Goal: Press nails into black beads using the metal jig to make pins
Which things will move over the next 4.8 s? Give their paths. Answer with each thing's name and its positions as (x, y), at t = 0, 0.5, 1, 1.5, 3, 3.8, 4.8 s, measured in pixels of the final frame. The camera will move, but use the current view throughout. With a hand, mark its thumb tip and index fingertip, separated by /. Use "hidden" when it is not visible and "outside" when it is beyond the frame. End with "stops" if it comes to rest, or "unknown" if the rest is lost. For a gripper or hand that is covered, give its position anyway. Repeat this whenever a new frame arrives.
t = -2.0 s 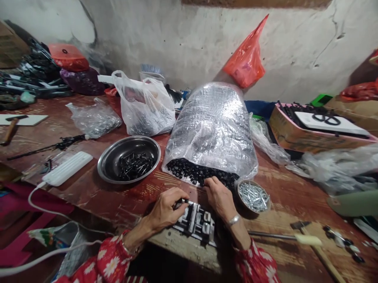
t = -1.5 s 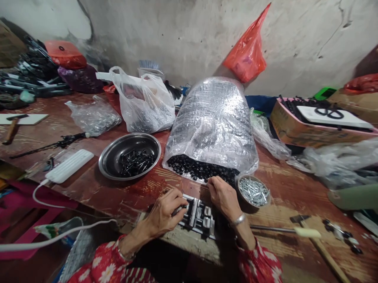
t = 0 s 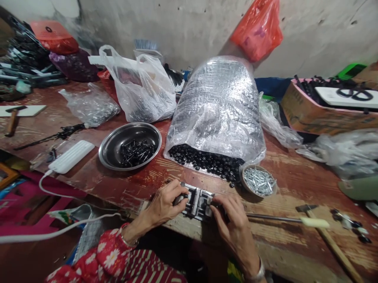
left hand: (184, 198)/(188, 196) (184, 199)/(187, 197) (183, 202)/(185, 205) (182, 203)/(187, 202) (192, 177)/(197, 175) (185, 193)/(191, 192) (186, 192)/(191, 191)
right hand: (215, 207)/(212, 202) (210, 209)/(208, 209) (207, 211)/(205, 212) (207, 210)/(207, 210) (226, 188)/(224, 189) (209, 199)/(205, 196) (253, 180)/(250, 179)

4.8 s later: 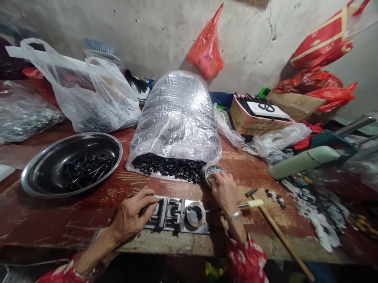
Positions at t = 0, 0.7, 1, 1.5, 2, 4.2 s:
left hand: (152, 204)/(158, 201) (151, 204)/(158, 201) (151, 202)/(155, 194) (166, 199)/(172, 201) (156, 213)/(164, 215) (160, 234)/(156, 190)
right hand: (213, 178)/(211, 178) (218, 172)/(216, 175) (219, 174)/(217, 179) (183, 193)/(182, 202) (171, 201)/(168, 206) unknown

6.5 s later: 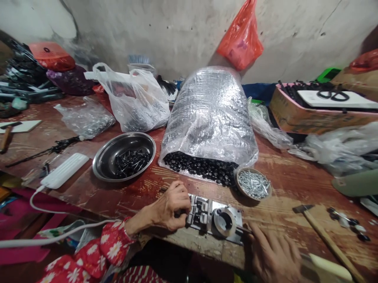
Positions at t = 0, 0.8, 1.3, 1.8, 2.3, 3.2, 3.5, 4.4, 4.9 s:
metal jig lever with cream grip: (283, 249) (279, 223) stops
nail pins with black bead heads: (184, 211) (124, 162) hidden hidden hidden hidden hidden hidden hidden
left hand: (182, 213)/(187, 214) (130, 159)/(131, 157) (177, 171)/(180, 170) (177, 172)/(178, 173) (178, 178)/(180, 175) (177, 209)/(184, 208) (178, 211)/(184, 212) (179, 211)/(184, 210) (178, 213)/(183, 206)
right hand: (252, 237)/(249, 221) (237, 221)/(235, 213) (209, 176)/(204, 171) (210, 176)/(209, 175) (210, 212)/(208, 208) (204, 218)/(202, 217) (204, 220)/(201, 215) (205, 218)/(202, 222) (238, 203)/(236, 202)

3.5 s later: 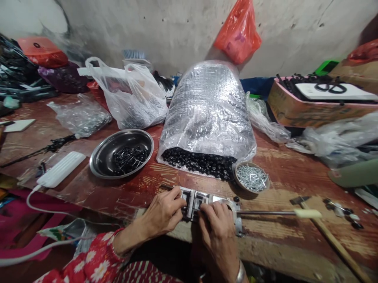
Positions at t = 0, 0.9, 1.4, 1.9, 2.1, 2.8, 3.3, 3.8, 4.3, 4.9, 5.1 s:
left hand: (178, 206)/(184, 207) (179, 206)/(183, 205) (178, 208)/(183, 201) (180, 168)/(180, 166) (179, 166)/(180, 166) (180, 194)/(187, 193) (180, 196)/(187, 196) (181, 196)/(188, 196) (183, 204)/(187, 191) stops
right hand: (204, 213)/(200, 209) (204, 212)/(201, 216) (236, 196)/(235, 195) (231, 198)/(231, 194) (231, 201)/(230, 196) (207, 203)/(200, 203) (204, 200)/(202, 201) (203, 201)/(200, 201) (245, 177)/(243, 179) stops

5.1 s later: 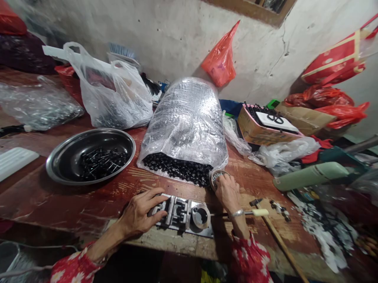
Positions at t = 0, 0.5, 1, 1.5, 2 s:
left hand: (163, 210)/(167, 198) (164, 210)/(166, 198) (165, 218)/(167, 198) (165, 218)/(167, 198) (165, 221)/(166, 199)
right hand: (219, 181)/(216, 184) (220, 183)/(218, 185) (179, 203)/(176, 207) (178, 205)/(173, 207) (170, 216)/(167, 218)

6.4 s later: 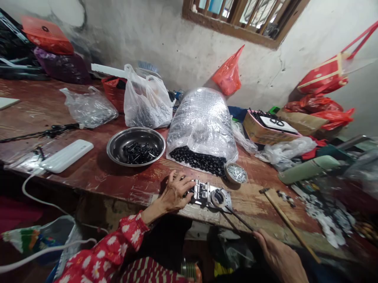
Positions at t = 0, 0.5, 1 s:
left hand: (191, 193)/(196, 185) (191, 190)/(193, 189) (195, 185)/(197, 184)

